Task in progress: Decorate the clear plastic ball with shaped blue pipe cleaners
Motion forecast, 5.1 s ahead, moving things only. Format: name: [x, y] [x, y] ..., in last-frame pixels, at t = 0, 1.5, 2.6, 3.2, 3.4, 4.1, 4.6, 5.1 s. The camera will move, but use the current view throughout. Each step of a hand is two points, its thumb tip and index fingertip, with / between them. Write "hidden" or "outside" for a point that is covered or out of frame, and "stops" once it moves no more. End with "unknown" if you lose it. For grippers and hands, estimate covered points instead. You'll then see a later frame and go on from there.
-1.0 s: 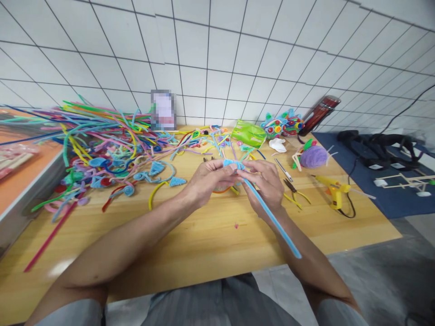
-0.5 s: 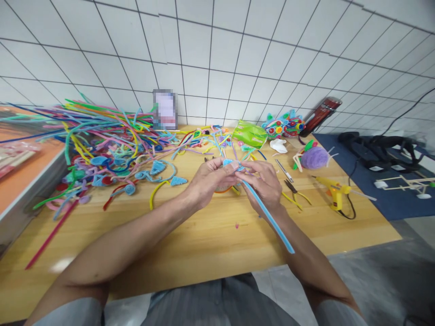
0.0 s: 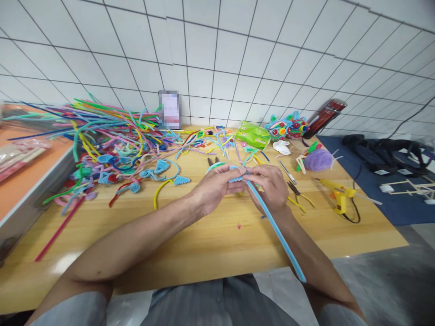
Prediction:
left hand: [250, 168]/[243, 173] [252, 177]/[245, 179] [253, 170]/[246, 168] [254, 184]/[250, 187] [252, 184]/[248, 189] [251, 167]/[248, 169] [251, 169]/[247, 170] [251, 170]/[242, 169]
right hand: [247, 179]/[243, 177] [251, 174]/[245, 174] [247, 180]/[245, 178] [252, 175]/[250, 178] [253, 175]/[252, 176] [251, 177]/[247, 172] [251, 176]/[247, 174] [253, 175]/[252, 170]

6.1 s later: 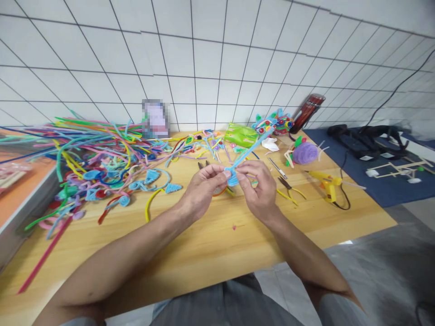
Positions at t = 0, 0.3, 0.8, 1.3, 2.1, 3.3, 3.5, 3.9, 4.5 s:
left hand: [234, 173]/[227, 174] [234, 174]/[228, 172] [235, 176]/[229, 174] [236, 176]/[231, 176] [235, 178]/[230, 182] [234, 183]/[236, 184] [236, 181]/[234, 183] [236, 180]/[231, 184] [234, 174]/[227, 181]

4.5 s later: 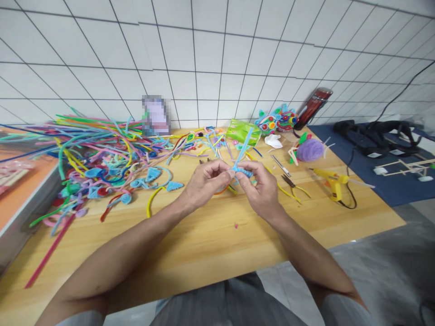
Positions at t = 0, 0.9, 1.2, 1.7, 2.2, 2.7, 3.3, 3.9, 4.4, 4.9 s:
light blue pipe cleaner with a woven triangle: [238, 170] [237, 173] [237, 174] [235, 177] [236, 178] [240, 180] [237, 179] [236, 172] [236, 173] [239, 178]
left hand: [237, 172]/[229, 179] [236, 175]/[232, 179] [234, 176]/[231, 181] [235, 184]/[233, 184] [240, 176]/[231, 182] [239, 180]/[230, 183] [236, 179]/[226, 185] [234, 171]/[223, 176] [229, 176]/[224, 180] [236, 178]/[229, 185]
right hand: [237, 174]/[237, 167] [237, 174]/[233, 173] [236, 174]/[233, 175] [237, 175]/[236, 176] [237, 176]/[237, 177] [232, 178]/[234, 179] [233, 176]/[232, 172] [236, 174]/[236, 167] [232, 176]/[234, 168] [236, 171]/[240, 172]

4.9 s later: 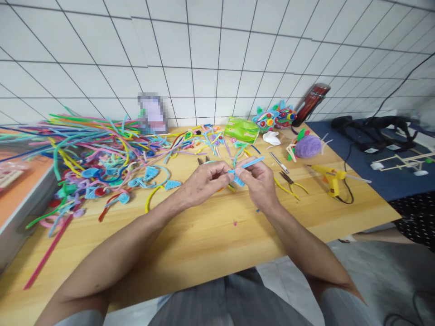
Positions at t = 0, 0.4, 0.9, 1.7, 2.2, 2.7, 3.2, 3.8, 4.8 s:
light blue pipe cleaner with a woven triangle: [237, 176] [238, 174] [239, 180] [235, 215] [233, 216] [229, 211] [227, 209] stops
yellow-handled pliers: [290, 182] [290, 182] [290, 182] [290, 182] [290, 182] [291, 181] [284, 190] [269, 208] [248, 208]
left hand: [233, 175]/[227, 183] [238, 174]/[230, 175] [236, 179]/[226, 182] [232, 212]/[225, 217] [231, 214]/[228, 223] [233, 214]/[226, 219] [232, 212]/[227, 214] stops
right hand: [233, 169]/[238, 169] [236, 166]/[240, 168] [235, 174]/[237, 172] [234, 211]/[230, 213] [246, 210]/[246, 204] [294, 189]/[297, 183] unknown

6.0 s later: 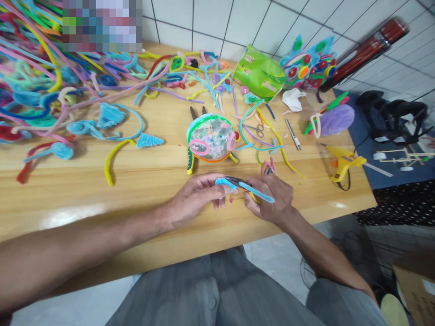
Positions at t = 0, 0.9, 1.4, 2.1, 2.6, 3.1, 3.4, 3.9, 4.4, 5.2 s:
light blue pipe cleaner with a woven triangle: [226, 184] [225, 184] [223, 182] [226, 190] [230, 198] [230, 205] [231, 204] [227, 199] [229, 200] [230, 201]
yellow-handled pliers: [248, 188] [245, 189] [254, 191] [306, 164] stops
left hand: [238, 190]/[233, 197] [235, 192]/[233, 198] [233, 188]/[230, 188] [233, 192]/[224, 193] [230, 197]/[225, 196] [226, 202]/[224, 202] [224, 203]/[223, 208] [224, 196]/[222, 196] stops
right hand: [244, 192]/[243, 182] [244, 191]/[242, 187] [250, 196]/[248, 179] [290, 173]/[297, 162] [238, 199]/[230, 200] [235, 204]/[230, 205] [233, 194]/[231, 198] [231, 204]/[225, 212] [234, 193]/[233, 195] [234, 191]/[234, 194]

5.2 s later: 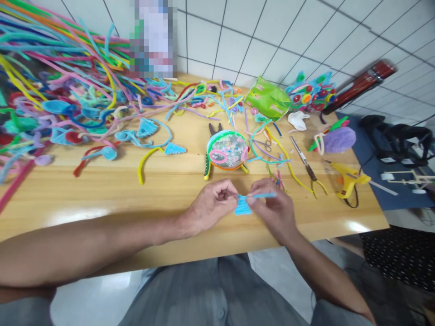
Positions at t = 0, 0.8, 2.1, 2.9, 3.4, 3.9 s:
light blue pipe cleaner with a woven triangle: [243, 206] [238, 203] [240, 205] [242, 201] [242, 200] [247, 196]
left hand: [238, 202]/[235, 203] [238, 200]/[233, 200] [240, 200]/[234, 200] [237, 198]/[235, 199] [241, 194]/[234, 198] [245, 192]/[241, 193]
right hand: [246, 197]/[246, 199] [244, 201]/[238, 203] [245, 200]/[240, 203] [261, 188]/[264, 190] [306, 151]/[310, 147] [246, 197]/[246, 202]

